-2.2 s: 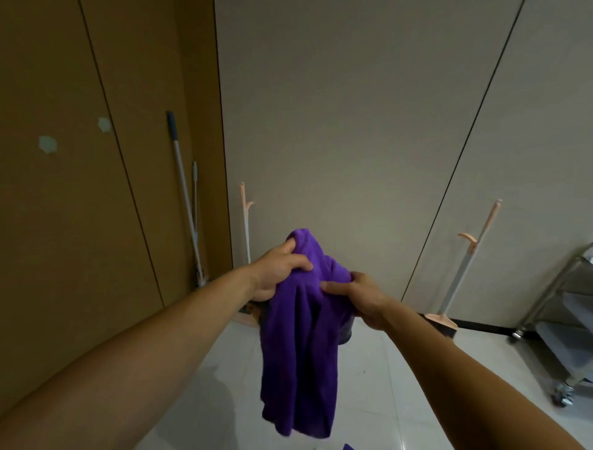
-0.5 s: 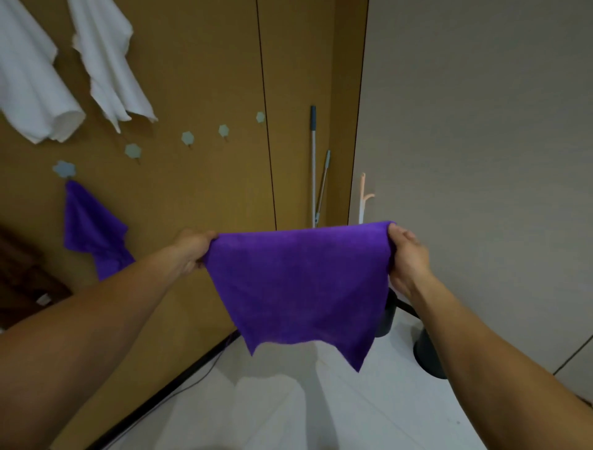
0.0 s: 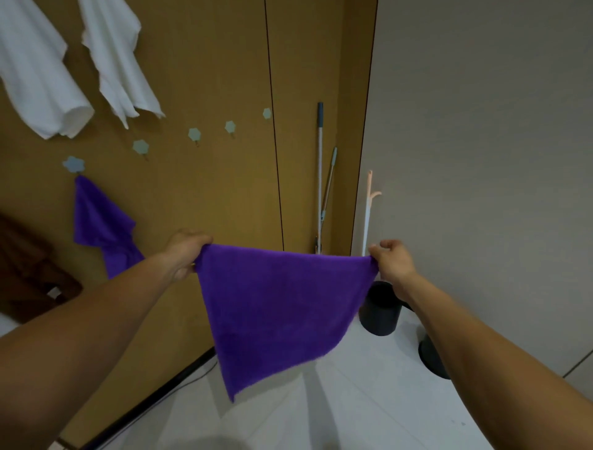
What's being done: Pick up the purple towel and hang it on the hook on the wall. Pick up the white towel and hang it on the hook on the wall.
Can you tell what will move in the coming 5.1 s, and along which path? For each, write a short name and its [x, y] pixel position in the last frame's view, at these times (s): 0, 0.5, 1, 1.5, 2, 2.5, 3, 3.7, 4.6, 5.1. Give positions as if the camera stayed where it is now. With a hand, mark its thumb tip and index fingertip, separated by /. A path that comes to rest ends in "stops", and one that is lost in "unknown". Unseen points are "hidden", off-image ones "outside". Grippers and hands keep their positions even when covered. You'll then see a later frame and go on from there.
purple towel: [278, 306] [259, 299] [190, 272] [169, 233] [170, 195] [157, 188] [163, 202] [167, 203] [160, 200] hidden
left hand: [213, 242]/[211, 240] [179, 241]/[186, 237] [148, 257]/[150, 251] [125, 201]/[123, 200] [142, 169]/[137, 167] [126, 152]/[120, 157] [148, 173]/[137, 180] [154, 195]/[155, 187] [231, 273]/[239, 263] [312, 381]/[331, 368]
right hand: [368, 244]/[372, 249] [318, 255]/[316, 255] [236, 239]/[246, 235] [201, 189]/[201, 183] [164, 164]/[170, 166] [152, 149]/[158, 151] [155, 162]/[164, 155] [163, 180]/[154, 181] [260, 274]/[272, 274] [364, 429]/[375, 433]

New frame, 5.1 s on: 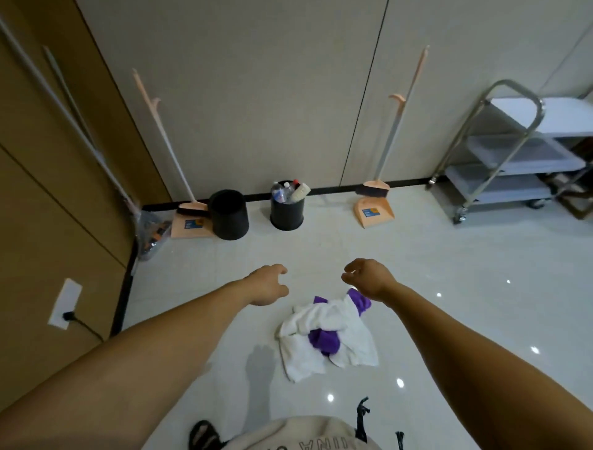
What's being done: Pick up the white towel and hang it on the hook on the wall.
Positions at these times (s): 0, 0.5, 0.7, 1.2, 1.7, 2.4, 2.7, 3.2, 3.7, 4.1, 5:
white towel: [313, 318] [313, 318] [313, 318] [313, 318] [313, 326] [316, 303] [329, 270] [276, 208] [290, 180] [259, 173] [287, 172]
left hand: [285, 289]/[284, 269] [310, 277]/[308, 267] [296, 286]/[292, 283] [288, 320]/[285, 322] [300, 325]/[298, 325] [313, 295]/[309, 282] [320, 246]/[317, 242] [282, 165]/[280, 155] [252, 112]/[249, 129] [246, 73]/[244, 84] [241, 131]/[241, 153]
right hand: [342, 277]/[345, 274] [365, 279]/[368, 278] [345, 287]/[347, 286] [318, 313]/[320, 312] [333, 323]/[335, 322] [324, 279]/[323, 285] [321, 236]/[324, 236] [322, 150]/[320, 150] [285, 88]/[281, 90] [282, 84]/[292, 98] [310, 60]/[288, 84]

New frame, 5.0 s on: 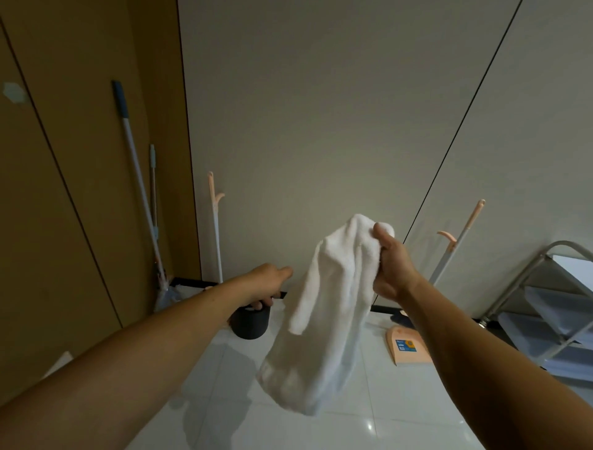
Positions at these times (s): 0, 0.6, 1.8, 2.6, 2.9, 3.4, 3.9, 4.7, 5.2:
white towel: [324, 315] [342, 296] [337, 393] [266, 388] [221, 376] [104, 323] outside outside outside
left hand: [287, 271]/[281, 290] [313, 278]/[311, 302] [257, 398]/[254, 395] [144, 381]/[142, 380] [73, 378]/[56, 381] outside outside outside unknown
right hand: [374, 225]/[346, 238] [394, 212]/[364, 221] [421, 279]/[428, 292] [342, 292]/[336, 282] [287, 301]/[282, 282] [149, 222]/[171, 225] outside outside outside

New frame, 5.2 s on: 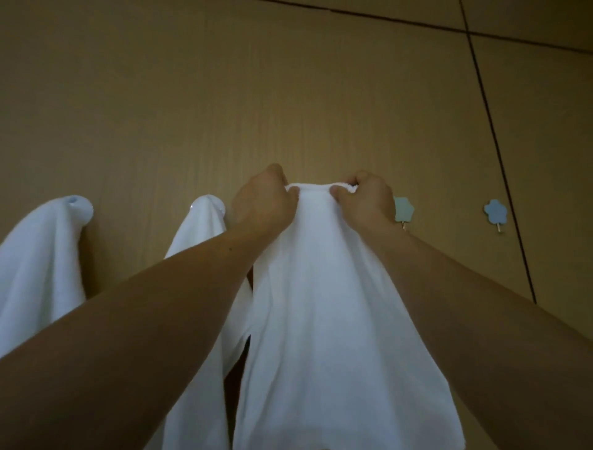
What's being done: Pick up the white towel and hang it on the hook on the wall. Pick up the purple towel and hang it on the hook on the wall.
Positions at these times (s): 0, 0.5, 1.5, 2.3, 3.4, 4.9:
white towel: [334, 325] [332, 335] [334, 378] [341, 351] hidden hidden
left hand: [292, 182]/[282, 182] [309, 211]/[310, 189] [305, 264]/[322, 294] outside unknown
right hand: [334, 184]/[341, 188] [336, 200]/[345, 183] [333, 260]/[337, 265] outside unknown

